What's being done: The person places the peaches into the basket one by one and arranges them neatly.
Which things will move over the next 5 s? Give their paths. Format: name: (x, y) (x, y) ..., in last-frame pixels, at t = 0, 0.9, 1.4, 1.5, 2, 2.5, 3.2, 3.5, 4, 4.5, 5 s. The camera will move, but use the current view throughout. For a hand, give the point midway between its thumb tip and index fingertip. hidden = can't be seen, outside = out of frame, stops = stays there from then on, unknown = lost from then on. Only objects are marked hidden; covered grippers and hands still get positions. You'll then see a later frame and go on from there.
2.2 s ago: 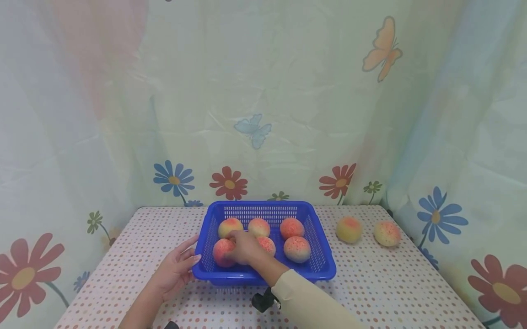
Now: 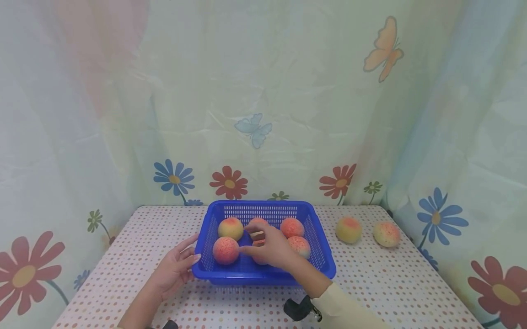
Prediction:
right hand: (254, 239) (294, 232) (330, 221) (335, 219) (353, 219) (358, 220) stops

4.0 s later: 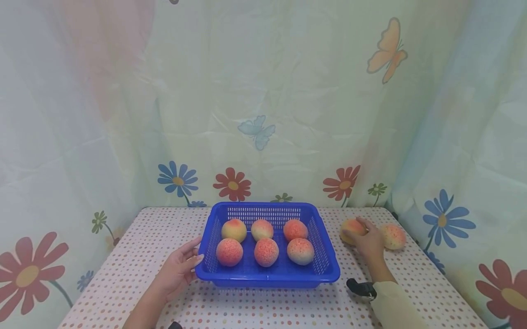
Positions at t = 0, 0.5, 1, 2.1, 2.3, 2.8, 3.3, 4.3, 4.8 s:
yellow peach with red top: (352, 232) (352, 232) (349, 232) (340, 233) (336, 233) (321, 237) (307, 240) (288, 244) (274, 248)
right hand: (365, 224) (363, 225) (360, 224) (351, 225) (346, 224) (330, 228) (317, 233) (296, 237) (282, 241)

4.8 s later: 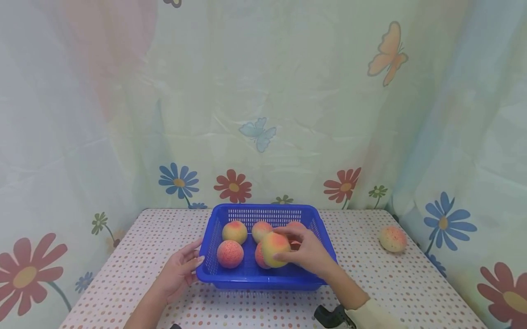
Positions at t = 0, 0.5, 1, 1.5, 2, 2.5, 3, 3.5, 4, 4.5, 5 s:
yellow peach with red top: (275, 249) (265, 254) (255, 258) (250, 260) (249, 262) stops
right hand: (283, 243) (273, 247) (263, 252) (257, 255) (256, 256) (258, 256) (270, 252) (285, 248) (305, 245) (326, 239) (353, 233)

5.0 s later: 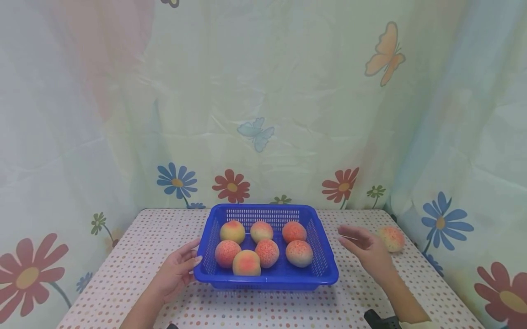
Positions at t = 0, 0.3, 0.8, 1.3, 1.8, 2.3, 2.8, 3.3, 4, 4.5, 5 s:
pale red-speckled peach: (391, 239) (391, 239) (391, 239) (391, 239) (390, 238) (390, 239) (390, 238) (389, 239) (379, 240) (373, 241) (368, 241)
right hand: (351, 233) (364, 230) (388, 228) (403, 227) (409, 230) (408, 229) (407, 229) (406, 231) (395, 232) (387, 233) (380, 233)

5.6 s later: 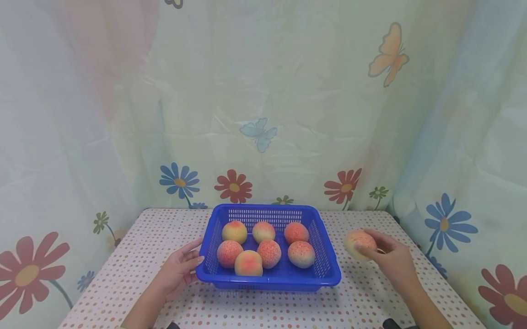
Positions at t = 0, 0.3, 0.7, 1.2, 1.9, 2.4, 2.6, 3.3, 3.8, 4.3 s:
pale red-speckled peach: (361, 245) (356, 246) (350, 247) (334, 249) (317, 251) (306, 254) (302, 256) (294, 261) (292, 264) (291, 265)
right hand: (371, 236) (366, 235) (360, 237) (344, 240) (326, 242) (315, 246) (311, 247) (302, 253) (299, 258) (298, 261)

